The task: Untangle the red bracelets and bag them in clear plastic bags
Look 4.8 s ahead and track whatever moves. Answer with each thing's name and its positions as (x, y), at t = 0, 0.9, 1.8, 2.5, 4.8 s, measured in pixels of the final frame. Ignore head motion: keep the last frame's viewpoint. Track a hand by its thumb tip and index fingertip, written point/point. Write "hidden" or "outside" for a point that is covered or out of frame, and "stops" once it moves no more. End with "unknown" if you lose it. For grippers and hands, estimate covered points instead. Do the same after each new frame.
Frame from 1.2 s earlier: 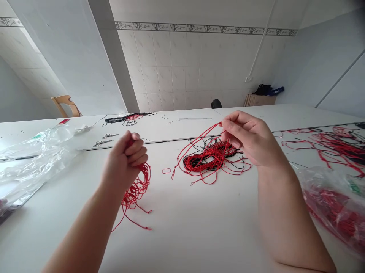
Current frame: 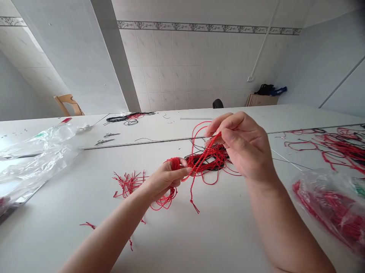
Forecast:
bunch of red cord bracelets: (164, 186) (149, 183) (155, 183) (152, 179) (155, 164)
single red cord bracelet: (198, 155) (178, 142) (173, 187) hidden hidden
left hand: (195, 173)/(185, 169) (151, 139)/(150, 141) (160, 145)/(164, 146) (155, 140)/(166, 147) unknown
right hand: (221, 130)/(222, 137) (202, 140)/(203, 143) (168, 162)/(167, 166) (159, 168)/(169, 174) (173, 160)/(172, 157)

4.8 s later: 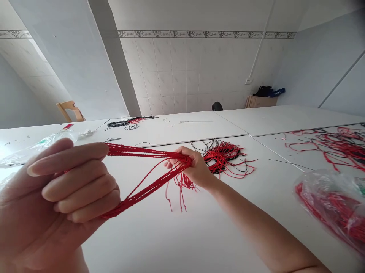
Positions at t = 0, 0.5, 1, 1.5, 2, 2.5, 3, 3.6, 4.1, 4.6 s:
bunch of red cord bracelets: (157, 168) (144, 159) (150, 152) (143, 148) (140, 148) (124, 169) (142, 190) (164, 181) (163, 182) (162, 183)
right hand: (174, 164)/(173, 161) (187, 149)/(187, 152) (188, 142)/(195, 150) (189, 142)/(195, 150) (192, 144)/(195, 152) (202, 136)/(206, 145) (199, 174)/(202, 177) (173, 159)/(168, 162) (174, 157)/(172, 160) (173, 158)/(172, 162)

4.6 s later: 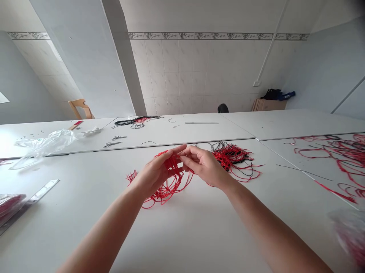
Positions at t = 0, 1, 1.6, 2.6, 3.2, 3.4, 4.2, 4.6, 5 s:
bunch of red cord bracelets: (168, 182) (167, 180) (170, 181) (171, 179) (172, 179) (172, 179) (171, 177) (175, 176) (177, 174)
right hand: (180, 158)/(179, 162) (206, 131)/(205, 137) (177, 159)/(177, 164) (191, 144)/(185, 144) (173, 161)/(176, 165) (182, 152)/(185, 156) (173, 161)/(174, 167) (178, 158)/(182, 162) (218, 131)/(216, 138)

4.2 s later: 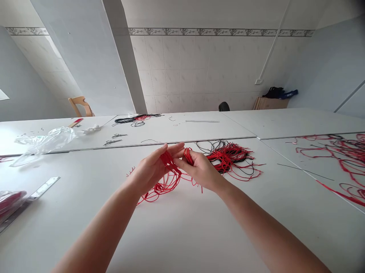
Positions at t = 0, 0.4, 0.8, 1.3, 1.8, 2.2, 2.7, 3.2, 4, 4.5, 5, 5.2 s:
bunch of red cord bracelets: (171, 176) (176, 174) (177, 173) (175, 175) (181, 173) (186, 171) (179, 175) (179, 175) (184, 173) (192, 170) (184, 176) (183, 175)
right hand: (173, 160)/(174, 165) (178, 157)/(182, 160) (219, 129)/(218, 136) (171, 164)/(176, 168) (187, 148)/(193, 155) (222, 128)/(221, 134) (172, 161)/(172, 165) (170, 164)/(175, 166) (184, 152)/(191, 159) (212, 130)/(211, 135) (186, 146)/(191, 155) (172, 160)/(180, 167)

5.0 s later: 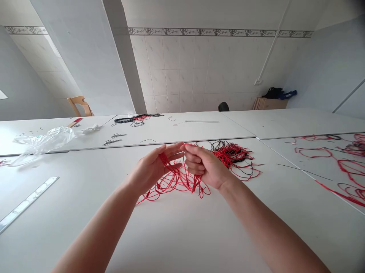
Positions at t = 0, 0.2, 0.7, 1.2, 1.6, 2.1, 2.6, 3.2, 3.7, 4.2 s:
bunch of red cord bracelets: (184, 176) (182, 174) (182, 173) (192, 169) (202, 170) (184, 172) (183, 173) (187, 171) (184, 172) (189, 172)
left hand: (167, 144)/(185, 144) (168, 145)/(185, 145) (170, 148)/(185, 146) (167, 146)/(182, 144) (168, 143)/(184, 144) (170, 146)/(186, 149) (173, 150)/(186, 148) (171, 146)/(191, 151) (172, 146)/(192, 155) (171, 146)/(193, 151)
right hand: (185, 146)/(191, 155) (172, 159)/(179, 167) (172, 160)/(178, 164) (208, 135)/(210, 139) (218, 127)/(217, 130) (178, 150)/(174, 157) (172, 157)/(178, 169) (183, 144)/(189, 162) (167, 166)/(174, 169) (185, 149)/(186, 159)

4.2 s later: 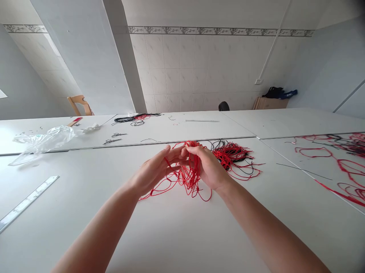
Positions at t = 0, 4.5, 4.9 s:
right hand: (185, 148)/(187, 159) (186, 159)/(192, 165) (183, 148)/(181, 156)

